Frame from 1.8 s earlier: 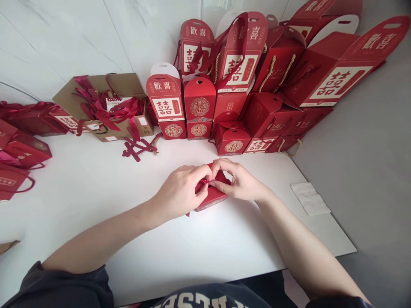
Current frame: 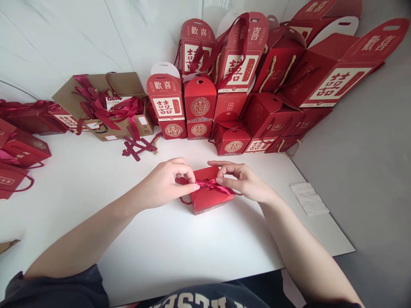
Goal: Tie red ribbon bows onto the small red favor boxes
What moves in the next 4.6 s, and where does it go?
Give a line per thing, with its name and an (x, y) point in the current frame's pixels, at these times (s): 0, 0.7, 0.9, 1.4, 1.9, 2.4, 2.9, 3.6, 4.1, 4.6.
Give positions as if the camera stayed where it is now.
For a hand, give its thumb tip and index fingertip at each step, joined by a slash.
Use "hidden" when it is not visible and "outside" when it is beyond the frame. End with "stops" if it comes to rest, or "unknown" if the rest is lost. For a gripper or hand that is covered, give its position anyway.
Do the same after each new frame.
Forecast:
small red favor box: (211, 191) (208, 185) (207, 185) (207, 185) (207, 185) (207, 185) (207, 189) (208, 187) (205, 184) (203, 182)
red satin ribbon bow: (209, 184) (209, 178) (208, 178) (207, 178) (208, 179) (208, 178) (209, 182) (207, 181) (205, 178) (204, 174)
left hand: (198, 185)/(192, 188) (190, 180)/(197, 192) (188, 178)/(196, 186) (180, 171)/(196, 182) (185, 172)/(201, 177) (190, 171)/(201, 172) (202, 177)/(198, 183) (203, 189)/(192, 183) (197, 183)/(186, 179) (195, 169)/(188, 177)
right hand: (216, 179)/(221, 185) (222, 174)/(217, 169) (220, 176)/(219, 178) (220, 176)/(219, 181) (219, 176)/(220, 182) (219, 176)/(219, 181) (216, 181)/(221, 189) (220, 170)/(223, 185) (221, 169)/(227, 182) (229, 162)/(225, 169)

